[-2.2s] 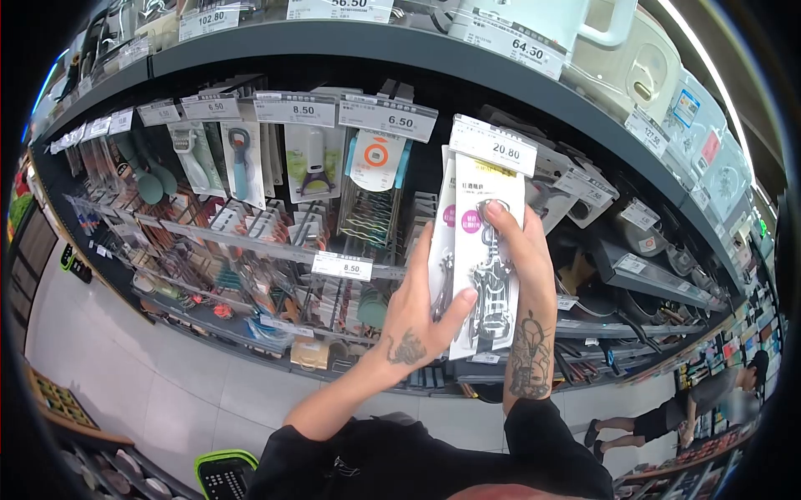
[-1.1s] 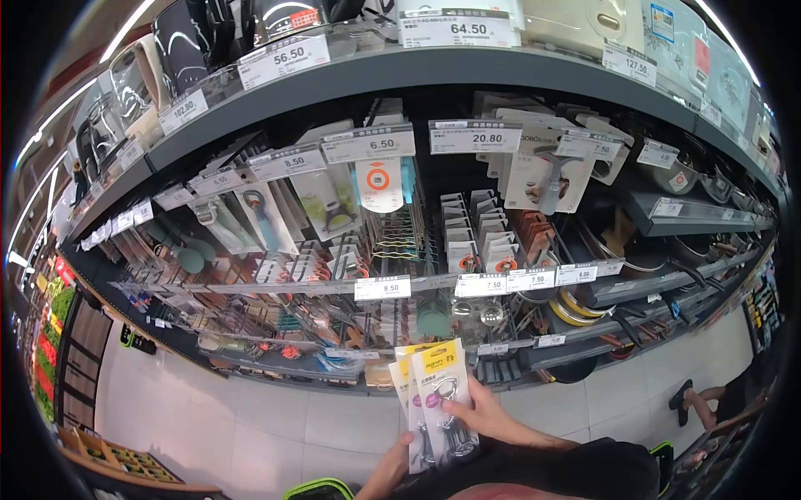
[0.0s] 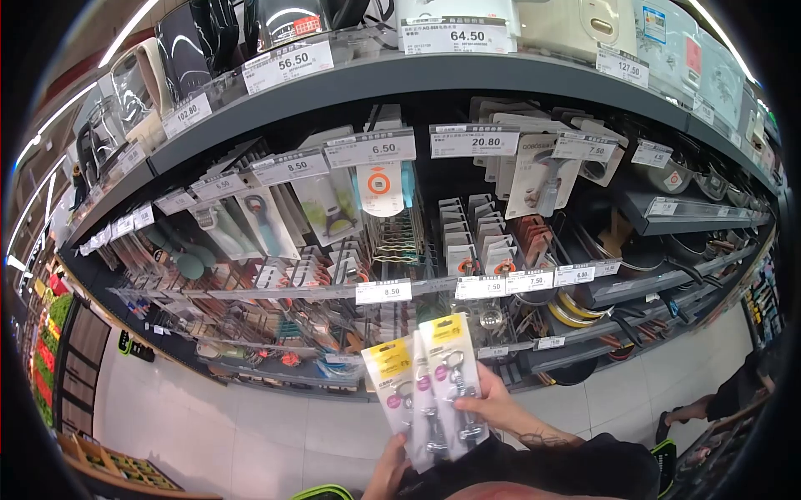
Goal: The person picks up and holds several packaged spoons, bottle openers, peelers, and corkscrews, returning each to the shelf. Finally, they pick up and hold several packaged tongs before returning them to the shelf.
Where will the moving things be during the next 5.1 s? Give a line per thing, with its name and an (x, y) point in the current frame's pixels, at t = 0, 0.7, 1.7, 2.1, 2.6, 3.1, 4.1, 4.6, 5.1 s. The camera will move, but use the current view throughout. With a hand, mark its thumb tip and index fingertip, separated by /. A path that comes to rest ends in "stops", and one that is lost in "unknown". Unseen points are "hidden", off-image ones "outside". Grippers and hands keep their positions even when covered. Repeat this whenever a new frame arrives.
packaged wing corkscrew, white and yellow card: (456, 382) (447, 398) (460, 397) (485, 286) (472, 231) (467, 231) (486, 212) (494, 212) (495, 214)
packaged wing corkscrew, white and yellow card: (425, 400) (417, 413) (411, 413) (395, 398) (405, 414) (419, 412) (436, 338) (441, 264) (432, 257)
packaged wing corkscrew, white and yellow card: hidden (392, 395) (365, 381) (352, 373) (364, 390) (380, 389) (389, 317) (386, 242) (369, 226)
packaged wing corkscrew, white and yellow card: (396, 397) (376, 398) (371, 402) hidden hidden hidden hidden hidden hidden
left hand: (402, 435)/(417, 421) (396, 439)/(425, 419) (371, 477)/(417, 446) (372, 446)/(433, 410) (382, 463)/(442, 429) (396, 458)/(452, 425) (418, 398)/(466, 343) (414, 308)/(470, 256) (383, 326)/(476, 253)
right hand: (454, 401)/(452, 364) (448, 419)/(444, 387) (465, 431)/(462, 383) (489, 318)/(501, 271) (472, 257)/(489, 215) (468, 243)/(481, 205) (492, 221)/(508, 207) (498, 226)/(510, 203) (484, 233)/(489, 209)

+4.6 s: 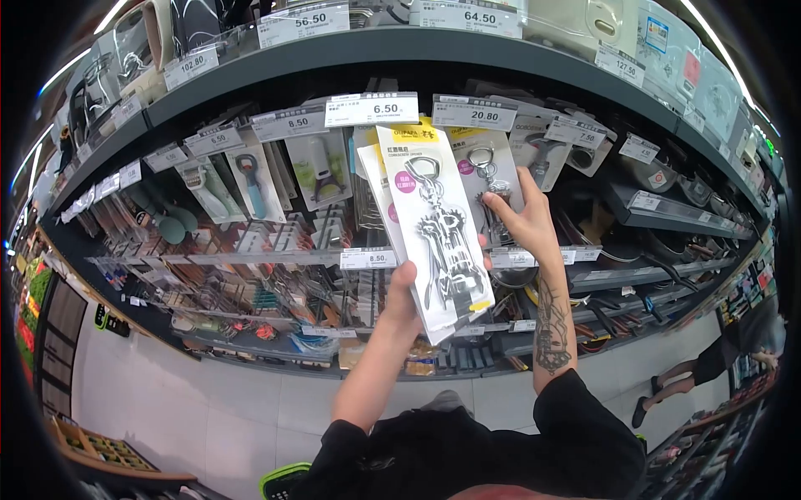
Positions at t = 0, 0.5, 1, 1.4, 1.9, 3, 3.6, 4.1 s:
packaged wing corkscrew, white and yellow card: (488, 181) (488, 184) (486, 186) (463, 170) (435, 149) hidden hidden hidden
packaged wing corkscrew, white and yellow card: (436, 225) (457, 207) (449, 217) (435, 250) (402, 265) (510, 215) (501, 187) (501, 188)
packaged wing corkscrew, white and yellow card: (383, 200) (373, 178) (366, 191) (373, 227) (375, 266) (441, 227) stops
packaged wing corkscrew, white and yellow card: hidden hidden hidden hidden hidden (392, 182) (382, 169) (384, 168)
left hand: (410, 264)/(462, 222) (382, 276)/(471, 215) (384, 284)/(464, 228) (398, 307)/(456, 262) (402, 309)/(435, 277) (438, 267)/(475, 225) (430, 262)/(467, 212) (432, 262)/(470, 212)
right hand: (489, 197)/(502, 178) (475, 203)/(481, 182) (480, 197)/(488, 181) (458, 170)/(475, 162) (461, 289)/(453, 264) (510, 255)/(508, 236) (495, 224)/(492, 210) (490, 223)/(483, 213)

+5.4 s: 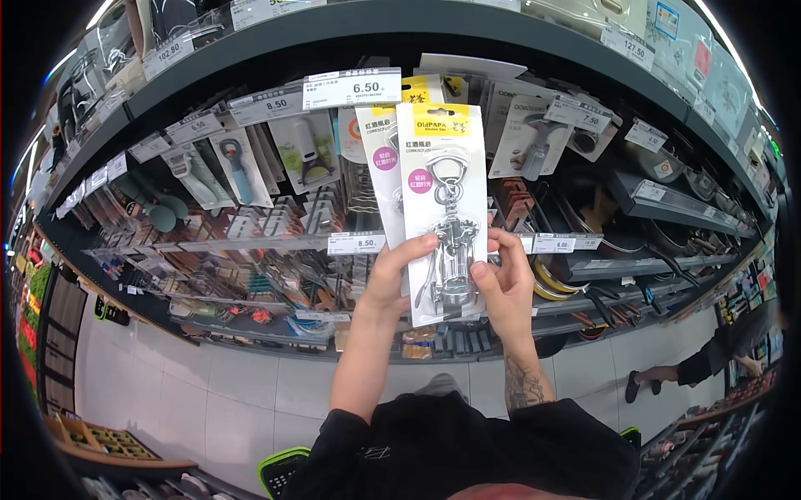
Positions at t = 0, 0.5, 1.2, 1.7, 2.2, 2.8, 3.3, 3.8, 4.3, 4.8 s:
packaged wing corkscrew, white and yellow card: (444, 215) (459, 221) (464, 182) (465, 180) (451, 162) (439, 153) (427, 136) (438, 132) (438, 132) hidden
packaged wing corkscrew, white and yellow card: (383, 181) (397, 188) (391, 220) (375, 282) (374, 288) (375, 289) (375, 291) (383, 287) (434, 273) (444, 177)
left hand: (430, 239)/(454, 208) (444, 241)/(436, 206) (407, 257)/(418, 236) (383, 317)/(407, 293) (379, 325)/(407, 296) (384, 326)/(406, 298) (385, 330)/(408, 301) (383, 319)/(410, 299) (427, 327)/(423, 301) (443, 229)/(443, 219)
right hand: (474, 265)/(484, 232) (485, 260)/(488, 224) (490, 210)/(492, 179) (486, 208)/(490, 181) (463, 196)/(481, 172) (441, 187)/(444, 155) (442, 138)/(436, 106) (419, 267)/(417, 247) (458, 278)/(454, 267) (466, 261)/(487, 221)

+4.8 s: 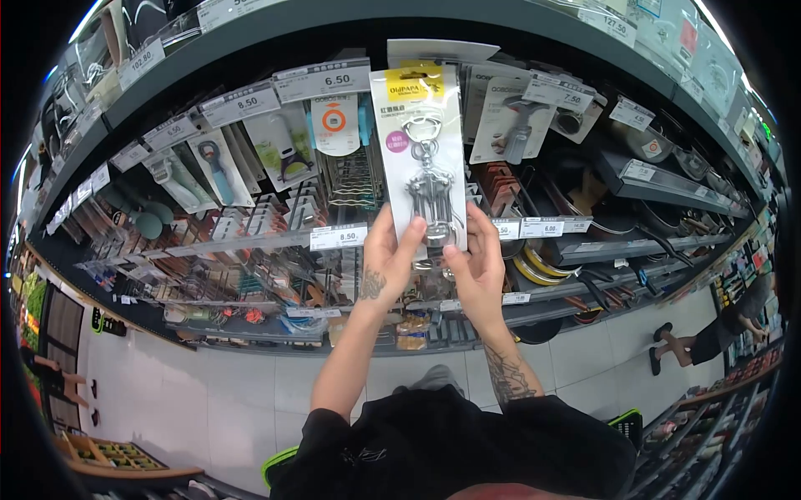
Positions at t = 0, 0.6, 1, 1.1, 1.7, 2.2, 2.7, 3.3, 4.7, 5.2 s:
packaged wing corkscrew, white and yellow card: (423, 165) (433, 161) (432, 160) (429, 154) (424, 135) stops
left hand: (421, 218)/(422, 207) (427, 212)/(430, 202) (422, 209)/(428, 200) (419, 212)/(421, 194) (410, 291)/(417, 269) (367, 420)/(369, 422) (423, 409)/(422, 410) (417, 430)/(416, 430) (324, 444)/(325, 444) (302, 396)/(301, 397)
right hand: (448, 249)/(468, 207) (450, 254)/(467, 211) (442, 259)/(466, 210) (442, 248)/(466, 201) (451, 212)/(461, 180) (456, 313)/(455, 302) (521, 414)/(515, 414) (496, 391)/(494, 394) (428, 409)/(432, 410) (411, 393)/(416, 395)

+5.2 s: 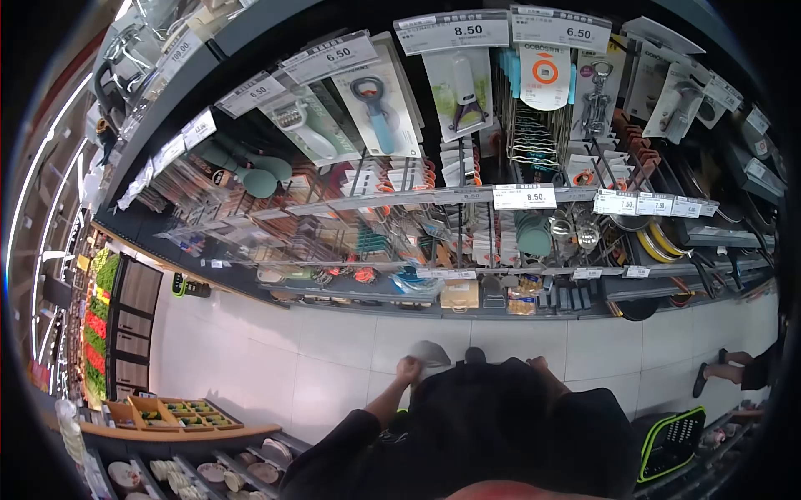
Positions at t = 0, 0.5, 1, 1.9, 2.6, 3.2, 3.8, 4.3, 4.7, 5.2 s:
bunch of metal tongs with white and orange cards: (459, 169) (459, 169) (459, 169) (466, 175) (472, 215) (474, 235) (468, 243) (453, 265) (440, 279) (402, 302)
left hand: (419, 361)/(417, 362) (436, 357)/(435, 355) (424, 360)/(422, 359) (442, 332)/(445, 331) (470, 280)/(453, 251) (481, 282)/(470, 250) (476, 294)/(478, 288) (475, 307)/(475, 291) (462, 338)/(465, 334) (446, 344)/(443, 342)
right hand: (523, 361)/(526, 363) (518, 343)/(520, 348) (479, 273)/(485, 269) (462, 203)/(469, 207) (467, 219)/(477, 224) (465, 240)/(475, 237) (452, 250)/(462, 235) (456, 292)/(462, 270) (432, 306)/(434, 297) (464, 216)/(475, 198)

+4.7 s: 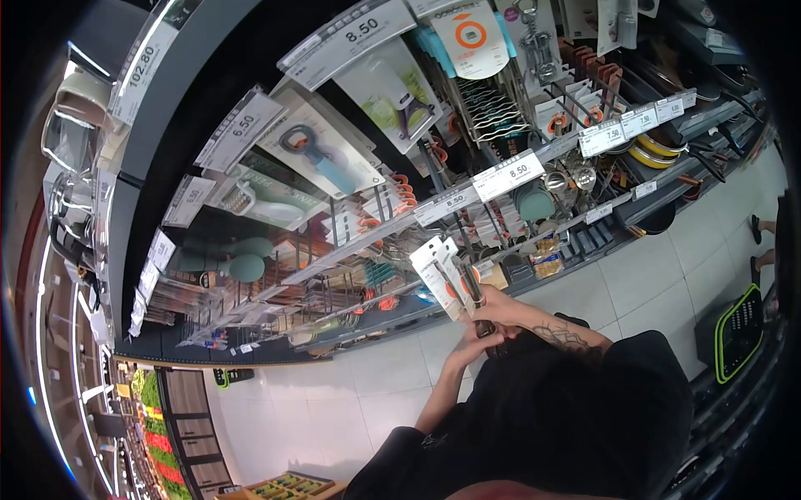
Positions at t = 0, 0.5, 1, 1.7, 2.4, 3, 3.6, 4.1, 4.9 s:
bunch of metal tongs with white and orange cards: (458, 287) (428, 324) (422, 326) (421, 310) (417, 325) (432, 320) (439, 319) (424, 334) (401, 344)
bunch of metal tongs with white and orange cards: hidden (438, 153) (432, 158) (467, 255) (460, 289) (472, 299) (474, 303) (463, 307) (433, 329)
left hand: (502, 335)/(504, 330) (490, 348)/(485, 346) (487, 348)/(483, 348) (482, 328)/(481, 328) (486, 347)/(472, 324) (478, 354)/(481, 340) (473, 351)/(479, 341) (489, 361)/(491, 344) (476, 381)/(482, 367)
right hand: (461, 320)/(459, 308) (456, 213)/(459, 190) (434, 182)/(439, 174) (474, 278)/(481, 275) (461, 321)/(468, 325) (469, 341)/(464, 330) (467, 344)/(465, 334) (463, 354)/(458, 344) (437, 377)/(435, 367)

